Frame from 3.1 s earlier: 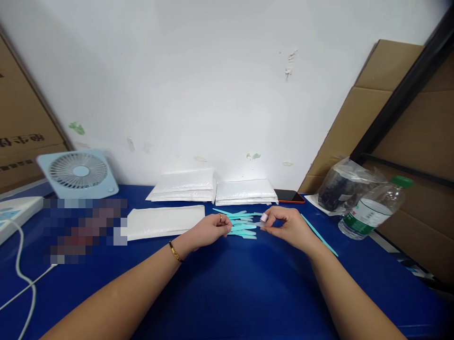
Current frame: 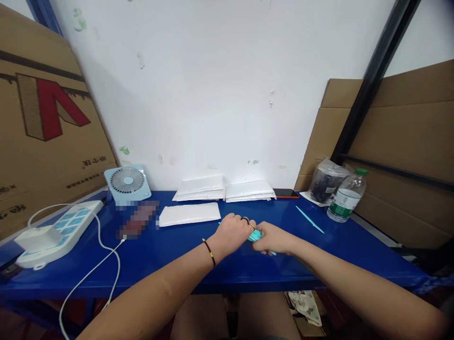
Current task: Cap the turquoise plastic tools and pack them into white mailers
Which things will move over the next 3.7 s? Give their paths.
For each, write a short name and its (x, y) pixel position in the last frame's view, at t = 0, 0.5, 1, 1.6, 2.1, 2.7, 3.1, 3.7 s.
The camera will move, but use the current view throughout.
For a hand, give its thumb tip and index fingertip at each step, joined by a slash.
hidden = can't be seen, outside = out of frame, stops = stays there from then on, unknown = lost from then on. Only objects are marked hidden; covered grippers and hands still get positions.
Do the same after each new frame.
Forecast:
bundle of turquoise plastic tools: (256, 237) (258, 260) (280, 226) (271, 226) (286, 223) (272, 223) (255, 221) (249, 224)
white bubble mailer: (190, 213) (190, 213) (194, 216) (214, 235) (222, 230) (226, 230) (224, 232) (218, 233)
left hand: (246, 228)/(246, 229) (251, 231)/(247, 237) (227, 238)/(222, 215) (222, 256)/(219, 218) (228, 221)/(238, 213) (237, 240)/(239, 211) (243, 239)/(244, 217) (243, 242)/(242, 213)
right hand: (255, 246)/(257, 245) (248, 260)/(251, 262) (266, 225)/(279, 234) (269, 228)/(274, 231) (282, 226)/(288, 230) (277, 223)/(276, 222) (263, 235)/(247, 213) (263, 203)/(253, 205)

